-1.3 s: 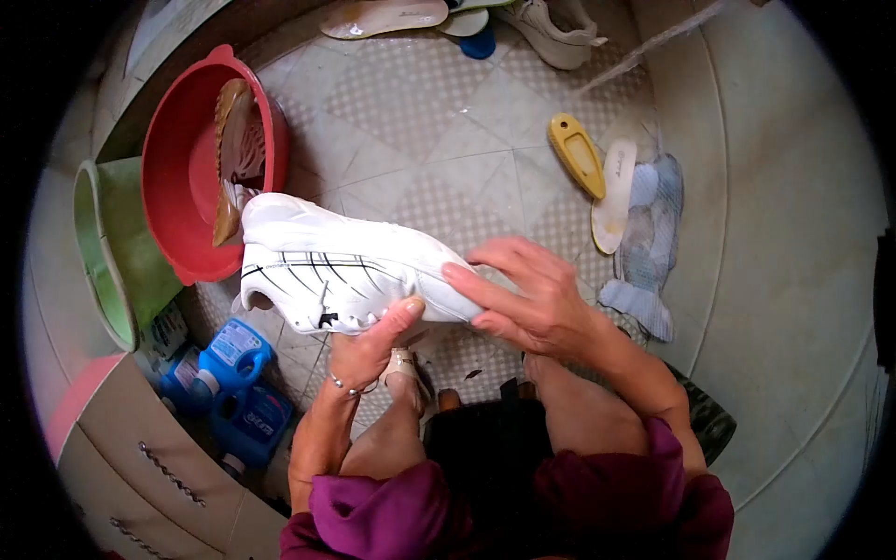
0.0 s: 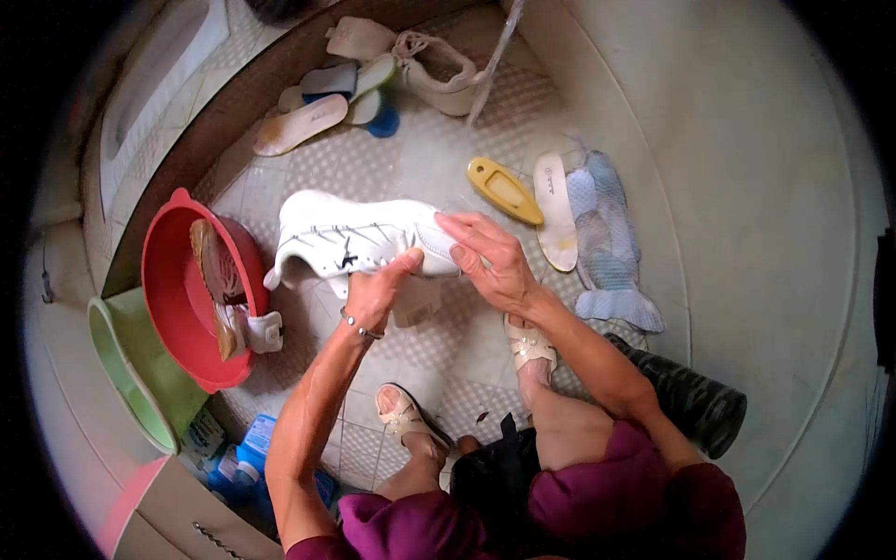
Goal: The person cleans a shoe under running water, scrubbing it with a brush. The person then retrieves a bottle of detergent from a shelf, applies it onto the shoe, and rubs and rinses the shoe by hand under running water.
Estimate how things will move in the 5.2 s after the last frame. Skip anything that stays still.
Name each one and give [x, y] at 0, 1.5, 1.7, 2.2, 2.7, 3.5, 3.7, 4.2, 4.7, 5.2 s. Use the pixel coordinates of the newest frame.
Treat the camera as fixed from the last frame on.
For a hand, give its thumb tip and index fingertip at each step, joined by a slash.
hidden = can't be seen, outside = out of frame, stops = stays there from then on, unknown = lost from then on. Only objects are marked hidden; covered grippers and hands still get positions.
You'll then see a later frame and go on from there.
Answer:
white sneaker with black stripes: [364, 241] [399, 154] [393, 159] [397, 159] [409, 151] [414, 146] [418, 144] [437, 180] [432, 193] [406, 194]
left hand: [417, 252]/[412, 237] [435, 156]/[431, 147] [440, 166]/[434, 154] [440, 162]/[435, 153] [434, 154]/[431, 143] [452, 155]/[446, 147] [456, 171]/[451, 156] [451, 194]/[448, 166] [452, 214]/[449, 187] [445, 229]/[441, 202]
right hand: [455, 248]/[445, 216] [462, 150]/[450, 136] [449, 142]/[454, 141] [451, 143]/[467, 143] [489, 159]/[472, 134] [477, 144]/[473, 129] [460, 146]/[458, 145] [511, 158]/[488, 165] [498, 211]/[484, 195] [457, 209]/[472, 194]

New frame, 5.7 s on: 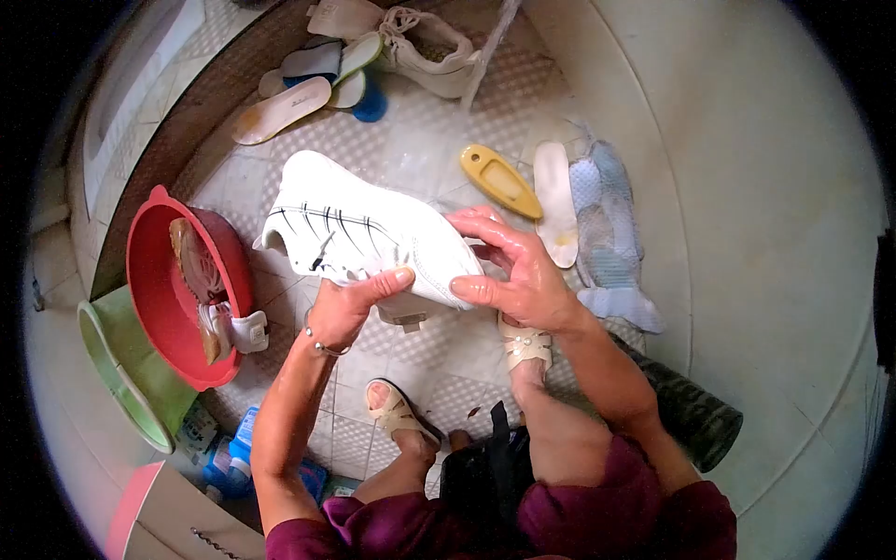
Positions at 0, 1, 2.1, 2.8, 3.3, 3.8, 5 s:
white sneaker with black stripes: [367, 231] [375, 210] [397, 124] [400, 154] [388, 145] [382, 172] [371, 201]
left hand: [411, 270]/[406, 232] [432, 272]/[432, 248] [441, 158]/[439, 150] [437, 165]/[433, 149] [440, 167]/[437, 154] [411, 177]/[409, 161] [397, 207]/[396, 187]
right hand: [459, 292]/[444, 225] [471, 241]/[472, 229] [456, 125]/[441, 131] [466, 160]/[455, 133] [436, 128]/[440, 129] [473, 198]/[449, 154] [467, 168]/[441, 184]

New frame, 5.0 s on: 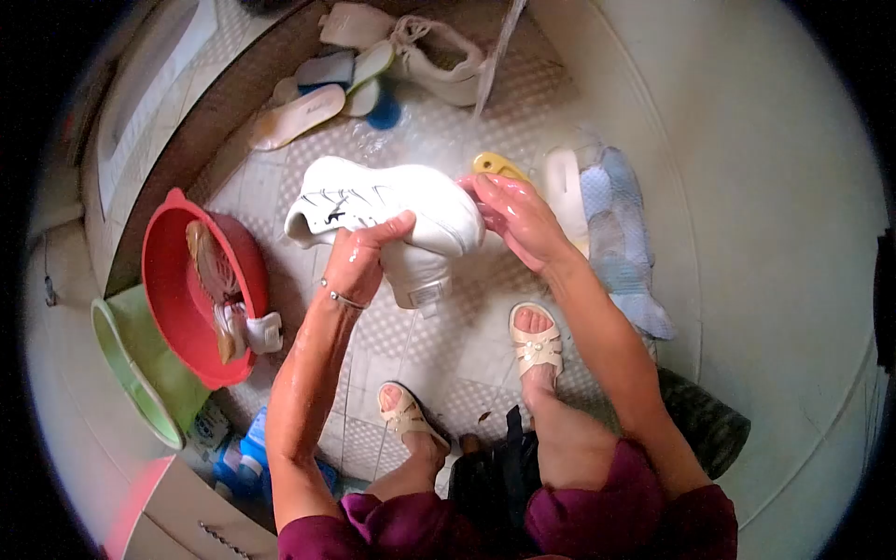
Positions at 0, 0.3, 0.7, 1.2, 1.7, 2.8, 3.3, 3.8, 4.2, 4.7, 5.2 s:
white sneaker with black stripes: [385, 207] [358, 282] [333, 331] [335, 339] [328, 346] [327, 340] [357, 324] [365, 329] [368, 326] [338, 322] [317, 322]
left hand: [410, 214]/[409, 194] [388, 289]/[381, 264] [378, 344]/[372, 325] [382, 355]/[378, 336] [385, 372]/[388, 354] [387, 366]/[386, 344] [388, 337]/[386, 317] [393, 336]/[394, 318] [402, 339]/[400, 321] [384, 342]/[376, 317] [376, 334]/[377, 321]
right hand: [477, 176]/[452, 192] [434, 279]/[415, 248] [418, 352]/[392, 302] [394, 344]/[389, 315] [399, 347]/[393, 334] [390, 338]/[391, 318] [419, 282]/[405, 296] [414, 310]/[407, 305] [402, 303]/[418, 308] [414, 315]/[397, 295] [404, 297]/[390, 279]

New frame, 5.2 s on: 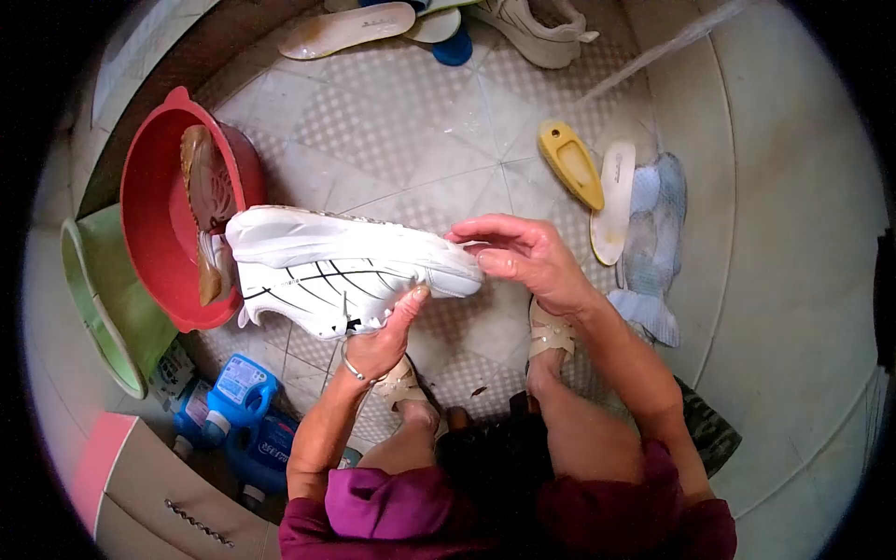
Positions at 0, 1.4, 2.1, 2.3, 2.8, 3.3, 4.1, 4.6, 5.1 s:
white sneaker with black stripes: [350, 269] [358, 289] [394, 280] [398, 278] [392, 269] [404, 271] [411, 267] [411, 270] [398, 272]
left hand: [420, 294]/[422, 278] [407, 314]/[398, 283] [416, 288]/[407, 258] [422, 283]/[415, 257] [440, 288]/[430, 267] [421, 261]/[425, 247] [450, 268]/[454, 243] [448, 265]/[445, 242] [447, 270]/[435, 244]
right hand: [481, 257]/[460, 232] [462, 258]/[430, 265] [461, 258]/[444, 251] [466, 256]/[446, 248] [436, 247]/[455, 252] [477, 219]/[452, 225] [498, 218]/[452, 219] [497, 206]/[460, 211] [470, 254]/[454, 221]

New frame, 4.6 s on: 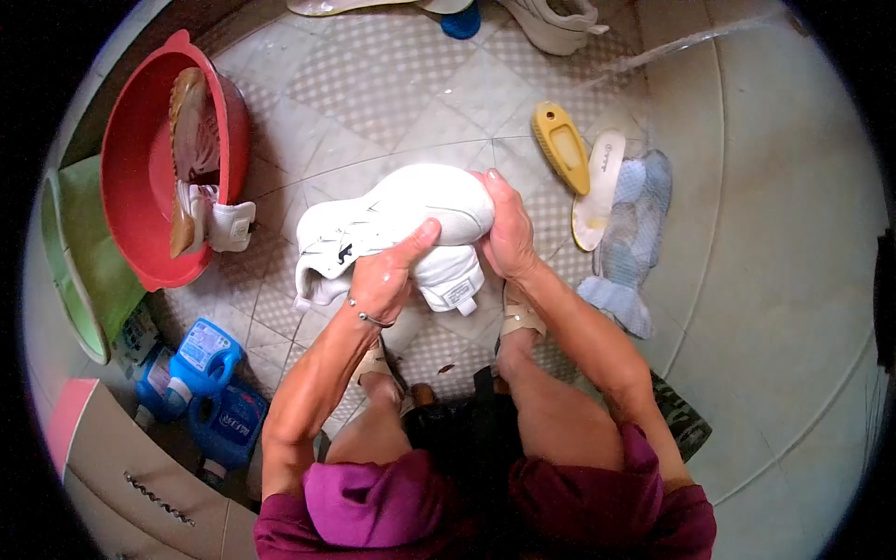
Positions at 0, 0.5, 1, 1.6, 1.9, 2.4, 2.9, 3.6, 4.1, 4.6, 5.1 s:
white sneaker with black stripes: [396, 228] [384, 227] [377, 237] [367, 240] [373, 239] [366, 237] [367, 246] [447, 112] [481, 85] stops
left hand: [437, 225]/[434, 203] [435, 230]/[424, 204] [436, 241]/[419, 210] [430, 246]/[414, 213] [427, 248]/[414, 218] [421, 249]/[407, 220] [424, 255]/[412, 223] [511, 113]/[503, 102] [542, 93]/[530, 85] [540, 96]/[528, 86] [536, 97]/[522, 90]
right hand: [492, 172]/[452, 175] [463, 213]/[449, 180] [454, 218]/[441, 190] [454, 226]/[434, 199] [457, 231]/[439, 205] [443, 227]/[431, 200] [444, 236]/[429, 210] [543, 100]/[522, 91] [584, 87]/[568, 79] [582, 94]/[567, 83] [565, 88]/[558, 82]

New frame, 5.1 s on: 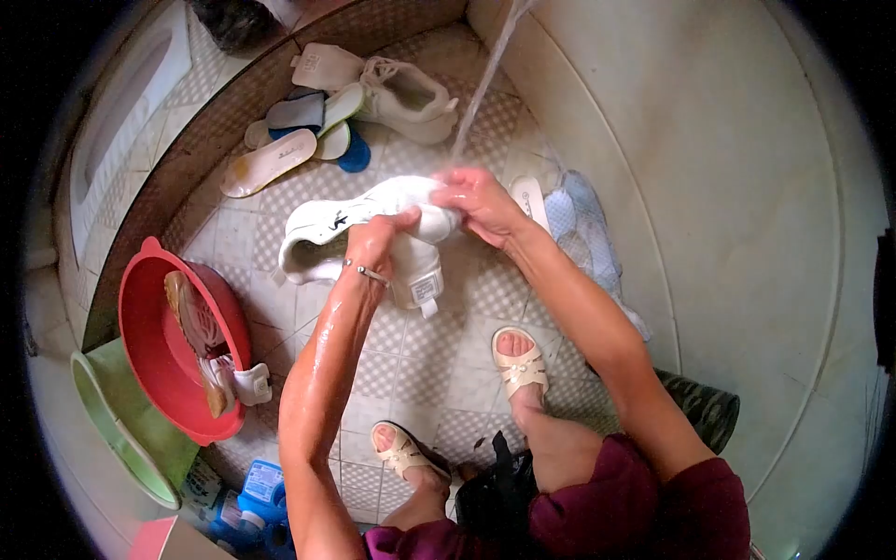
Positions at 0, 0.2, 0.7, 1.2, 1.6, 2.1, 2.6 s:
white sneaker with black stripes: [371, 224] [374, 223] [378, 223] [387, 236] [373, 262] [424, 216] [415, 197]
left hand: [417, 209]/[410, 204] [422, 211]/[414, 201] [420, 212]/[413, 202] [425, 222]/[425, 215] [410, 305]/[390, 287] [404, 250]/[410, 246] [380, 248]/[374, 211]
right hand: [431, 191]/[428, 186] [439, 191]/[432, 185] [447, 193]/[433, 184] [425, 191]/[437, 196] [438, 265]/[442, 269] [436, 233]/[448, 229] [439, 215]/[440, 206]

